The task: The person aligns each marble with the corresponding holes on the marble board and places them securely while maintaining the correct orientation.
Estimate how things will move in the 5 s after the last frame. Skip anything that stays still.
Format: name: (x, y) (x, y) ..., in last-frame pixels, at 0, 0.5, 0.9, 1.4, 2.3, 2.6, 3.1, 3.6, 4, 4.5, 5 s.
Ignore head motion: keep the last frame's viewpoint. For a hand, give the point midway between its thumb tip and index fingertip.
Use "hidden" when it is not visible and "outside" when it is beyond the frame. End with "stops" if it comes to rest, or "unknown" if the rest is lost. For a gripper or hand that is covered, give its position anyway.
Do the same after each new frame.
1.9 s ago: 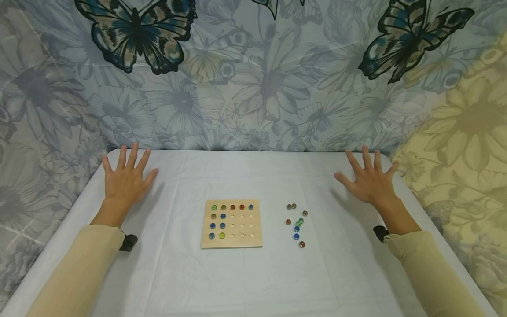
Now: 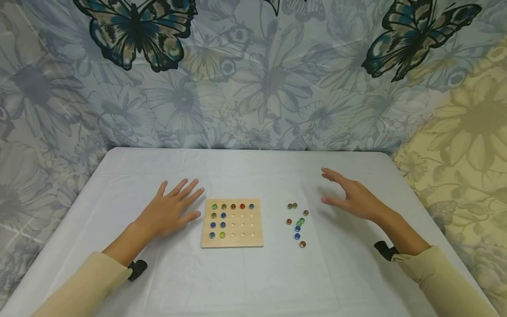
amber glass marble: (306, 212) (306, 212) (306, 212) (306, 212) (305, 211) (297, 204) (272, 199) (258, 210) (253, 213) stops
left hand: (208, 201) (211, 212) (214, 216) unknown
right hand: (329, 184) (326, 193) (320, 201) (313, 209) (310, 209) (303, 203) (278, 198) (262, 209) (257, 213) (255, 214) (270, 199)

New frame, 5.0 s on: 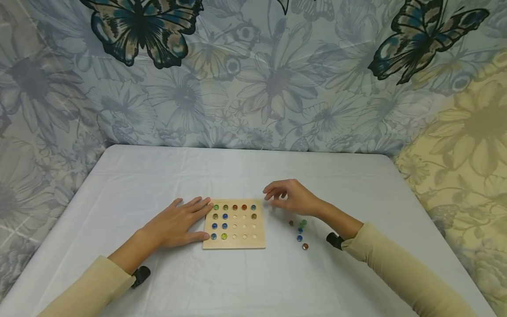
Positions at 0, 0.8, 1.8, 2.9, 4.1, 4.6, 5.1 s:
olive-yellow glass marble: hidden (296, 206) (285, 203) (256, 223) stops
right hand: (273, 200) (301, 207) (290, 203) (260, 223) (278, 215) (290, 219) (294, 223)

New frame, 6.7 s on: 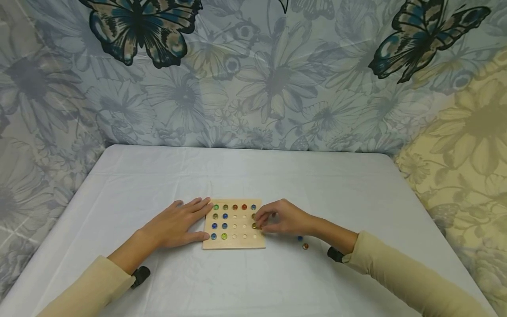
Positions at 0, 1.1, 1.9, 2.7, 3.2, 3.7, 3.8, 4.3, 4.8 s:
brown glass marble: hidden hidden hidden (290, 207) (283, 207) (270, 215) (265, 218) (252, 227) (245, 235)
right hand: (265, 229) (265, 226) (291, 204) (294, 205) (289, 206) (274, 215) (269, 218) (257, 228) (250, 236)

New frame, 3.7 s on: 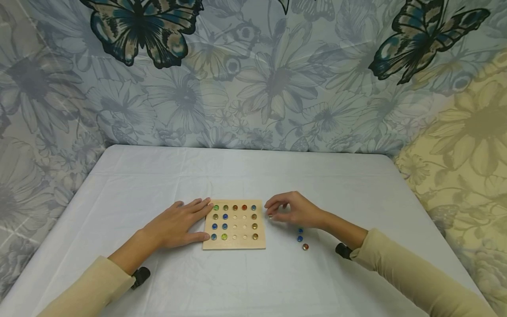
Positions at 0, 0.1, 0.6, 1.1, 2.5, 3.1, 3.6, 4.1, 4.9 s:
brown glass marble: (270, 216) (265, 219) (252, 227) (246, 235) stops
green glass marble: (304, 222) (304, 222) (304, 222) (304, 222) (304, 222) (304, 222) (303, 223) (301, 219) (273, 221)
right hand: (274, 215) (269, 218) (257, 228) (250, 237) (292, 212) (306, 220) (309, 222) (306, 218) (276, 219)

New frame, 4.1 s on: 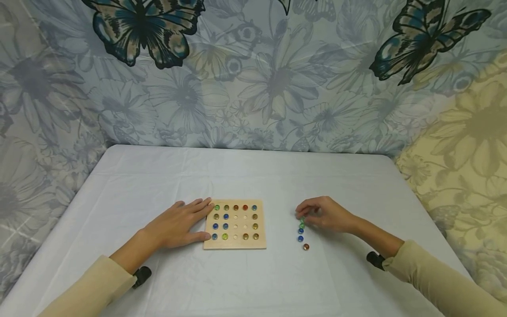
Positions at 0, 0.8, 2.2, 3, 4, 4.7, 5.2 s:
green glass marble: (302, 219) (274, 221) (235, 235) stops
right hand: (307, 219) (276, 219) (238, 236) (263, 216) (307, 223) stops

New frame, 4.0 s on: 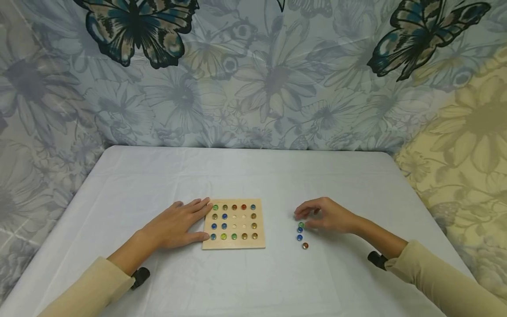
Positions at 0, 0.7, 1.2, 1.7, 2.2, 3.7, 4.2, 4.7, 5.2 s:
green glass marble: (301, 225) (301, 225) (300, 224) (289, 218) (275, 216) (244, 225) stops
right hand: (306, 222) (305, 225) (304, 223) (294, 217) (280, 215) (249, 225) (254, 219) (285, 216) (302, 224)

